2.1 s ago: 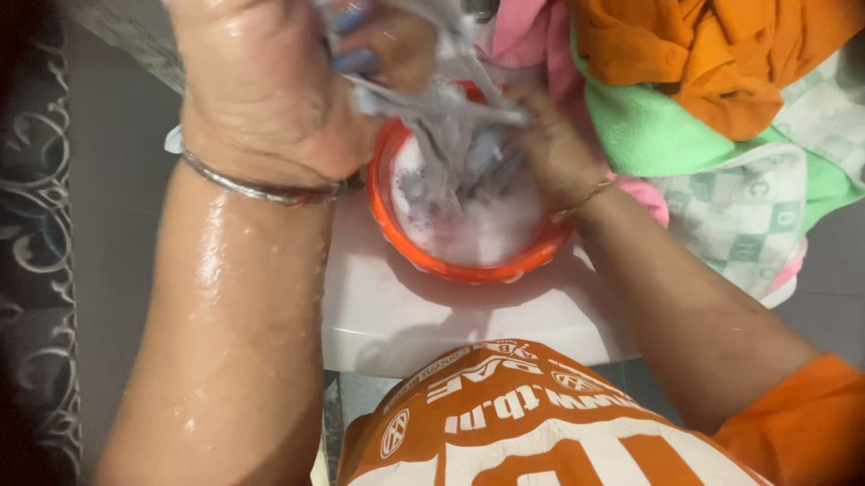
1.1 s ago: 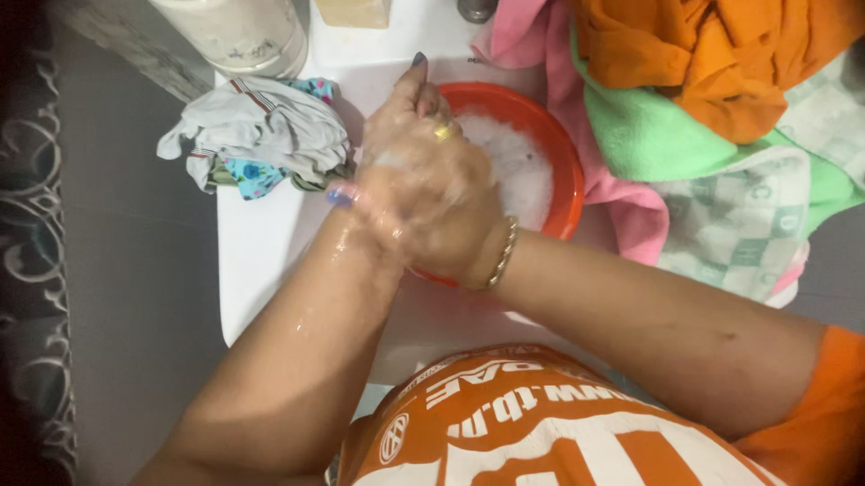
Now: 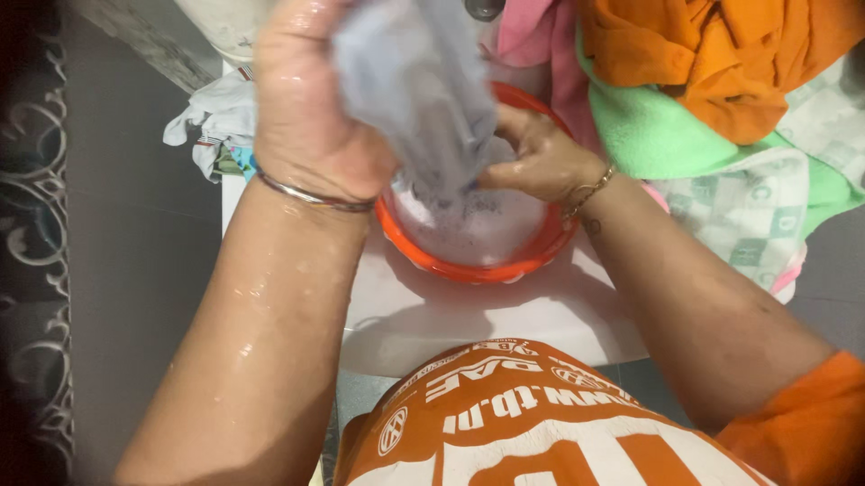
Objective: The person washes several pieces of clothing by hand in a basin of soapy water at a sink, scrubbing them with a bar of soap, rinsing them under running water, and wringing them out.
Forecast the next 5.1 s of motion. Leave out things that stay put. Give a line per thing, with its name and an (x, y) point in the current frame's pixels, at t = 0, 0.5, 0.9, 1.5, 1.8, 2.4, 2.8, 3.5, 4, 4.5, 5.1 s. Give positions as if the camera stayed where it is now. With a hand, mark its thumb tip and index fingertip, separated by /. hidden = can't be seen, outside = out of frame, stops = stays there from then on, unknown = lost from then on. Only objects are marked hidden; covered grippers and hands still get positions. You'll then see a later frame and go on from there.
light blue-grey garment: (426, 108) (431, 161) (438, 144) (461, 149) (441, 133) (443, 126) (441, 124) (467, 154) (459, 136) (455, 124) (475, 160)
left hand: outside (439, 94)/(467, 96) (424, 96)/(458, 97) (445, 99)/(455, 105) (463, 82)/(460, 76) (439, 58)/(438, 42) (356, 41)/(406, 52) (438, 87)/(462, 90) (438, 90)/(455, 93) (446, 15)/(472, 14) (454, 64)/(466, 89)
right hand: (476, 171)/(456, 122) (424, 162)/(428, 141) (420, 130)/(435, 133) (498, 86)/(496, 85) (482, 143)/(474, 133) (474, 153)/(469, 102) (467, 136)/(451, 116) (457, 77)/(460, 64) (504, 50)/(516, 50) (489, 134)/(478, 75) (454, 100)/(447, 99)

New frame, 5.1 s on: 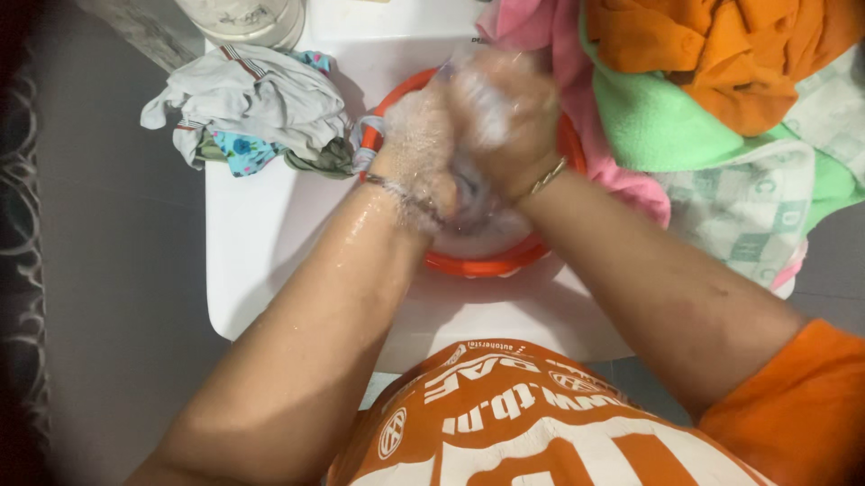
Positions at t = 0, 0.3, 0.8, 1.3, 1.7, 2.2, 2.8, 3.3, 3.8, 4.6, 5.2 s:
light blue-grey garment: (473, 155) (427, 124) (456, 157) (494, 95) (453, 95) (476, 153) (442, 139) (467, 128) (464, 137) (482, 148) (446, 118)
left hand: (452, 57)/(464, 82) (459, 52)/(484, 70) (461, 72)/(491, 88) (511, 138)/(449, 36) (374, 10)/outside (439, 79)/(471, 80) (444, 78)/(465, 79) (493, 113)/(461, 85) (409, 39)/(446, 46) (482, 102)/(491, 115) (429, 10)/(426, 12)
right hand: (453, 94)/(446, 93) (404, 178)/(419, 181) (442, 116)/(446, 103) (515, 31)/(483, 46) (518, 125)/(507, 75) (450, 96)/(447, 77) (416, 159)/(427, 150) (490, 54)/(469, 44) (514, 99)/(495, 64) (489, 65)/(491, 68) (471, 168)/(453, 108)

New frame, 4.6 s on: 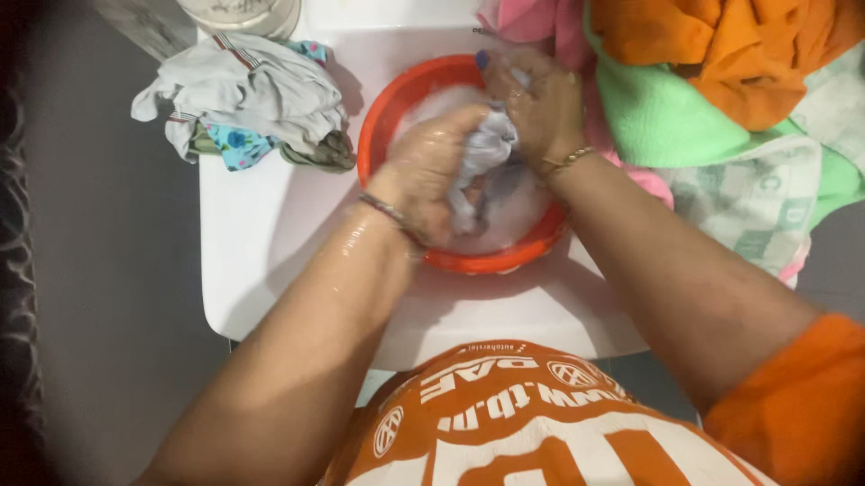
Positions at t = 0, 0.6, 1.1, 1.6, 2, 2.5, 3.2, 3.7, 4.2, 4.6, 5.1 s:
light blue-grey garment: (484, 151) (446, 122) (422, 149) (467, 156) (477, 158) (449, 109) (478, 154) (468, 147) (464, 146) (464, 163) (483, 120)
left hand: (483, 105)/(492, 118) (426, 13)/(424, 16) (411, 79)/(441, 82) (463, 81)/(483, 98) (487, 107)/(496, 127) (433, 34)/(456, 32) (465, 100)/(484, 104) (444, 77)/(464, 84) (458, 235)/(443, 165) (433, 223)/(428, 204) (450, 76)/(443, 47)
right hand: (491, 68)/(494, 71) (472, 171)/(455, 111) (414, 186)/(417, 168) (450, 122)/(451, 108) (478, 107)/(482, 99) (465, 124)/(449, 93) (458, 87)/(472, 87) (505, 78)/(512, 86) (481, 229)/(482, 184) (487, 213)/(483, 192) (577, 58)/(552, 31)

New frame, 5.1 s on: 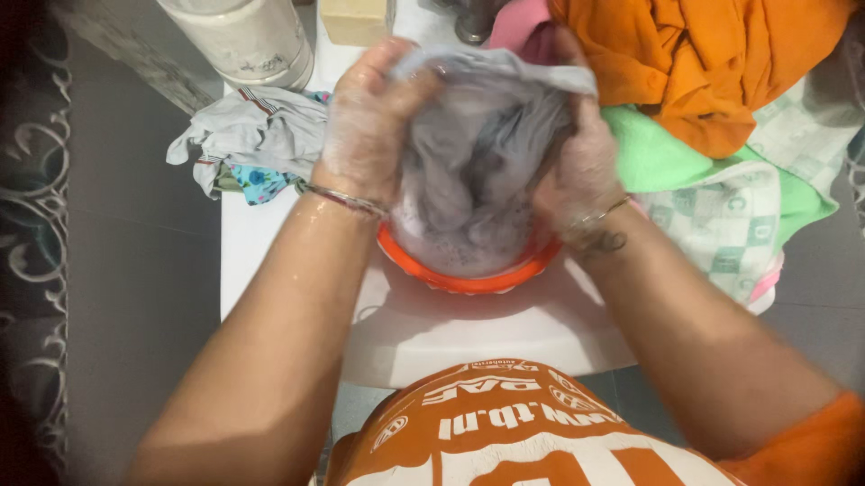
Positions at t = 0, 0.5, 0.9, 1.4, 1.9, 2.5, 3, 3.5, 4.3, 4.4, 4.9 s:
light blue-grey garment: (480, 135) (484, 174) (476, 190) (458, 162) (460, 164) (473, 169) (437, 167) (466, 201) (473, 159) (468, 154) (469, 168)
left hand: (447, 94)/(440, 66) (466, 98)/(490, 116) (465, 95)/(476, 118) (443, 104)/(448, 102) (441, 217)/(437, 182) (466, 186)/(473, 155) (434, 85)/(460, 81) (467, 107)/(487, 112) (429, 113)/(423, 115) (434, 163)/(418, 151) (441, 201)/(444, 180)
right hand: (568, 77)/(544, 51) (458, 121)/(470, 112) (459, 127)/(464, 124) (509, 116)/(493, 103) (479, 235)/(474, 188) (471, 173)/(469, 125) (429, 196)/(440, 145) (457, 109)/(456, 106) (536, 130)/(530, 108) (507, 151)/(494, 116) (475, 199)/(479, 180)

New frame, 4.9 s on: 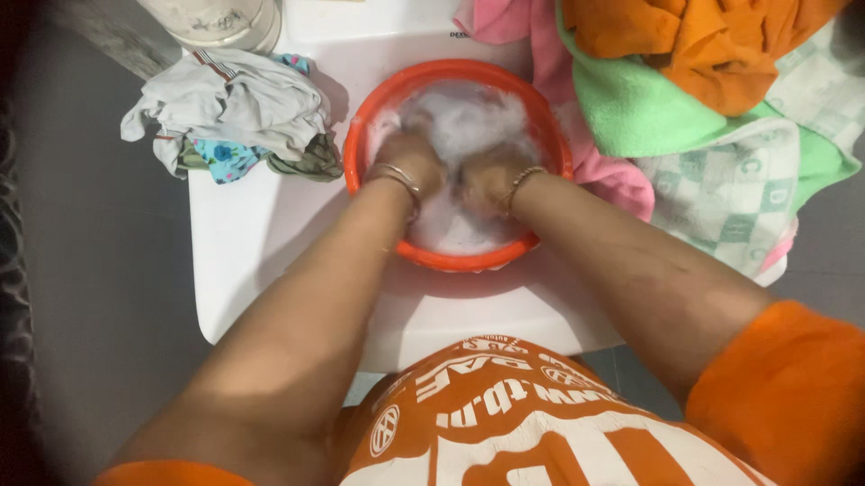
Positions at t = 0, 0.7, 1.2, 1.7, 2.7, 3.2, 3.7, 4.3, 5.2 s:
light blue-grey garment: (453, 155) (414, 184) (460, 165) (453, 205) (478, 144) (481, 122) (444, 67) (438, 104) (443, 90)
left hand: (424, 191)/(428, 168) (440, 90)/(456, 80) (450, 82)/(465, 98) (444, 223)/(431, 144) (502, 122)/(505, 7) (480, 172)/(449, 67) (489, 115)/(503, 124) (423, 52)/(437, 47) (500, 121)/(476, 93)
right hand: (460, 187)/(463, 168) (411, 135)/(409, 118) (465, 99)/(463, 83) (478, 231)/(469, 177) (434, 218)/(442, 146) (476, 117)/(467, 84) (506, 18)/outside (454, 140)/(423, 117) (426, 106)/(423, 75)

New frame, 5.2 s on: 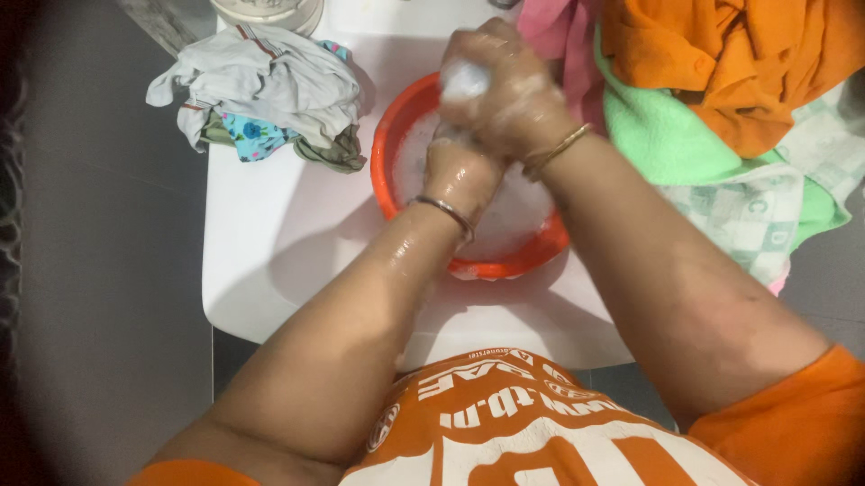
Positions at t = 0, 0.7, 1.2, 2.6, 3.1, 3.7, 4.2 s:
light blue-grey garment: (466, 92) (529, 107) (510, 126) (501, 93) (496, 73) (404, 26) (304, 3)
left hand: (518, 127)/(497, 98) (473, 40)/(555, 75) (515, 90)/(523, 102) (479, 90)/(464, 93) (472, 81)/(473, 100) (277, 34)/(300, 60) outside
right hand: (450, 105)/(450, 75) (487, 87)/(484, 65) (496, 24)/(487, 29) (527, 87)/(540, 54) (498, 119)/(529, 26) outside/(560, 8) outside

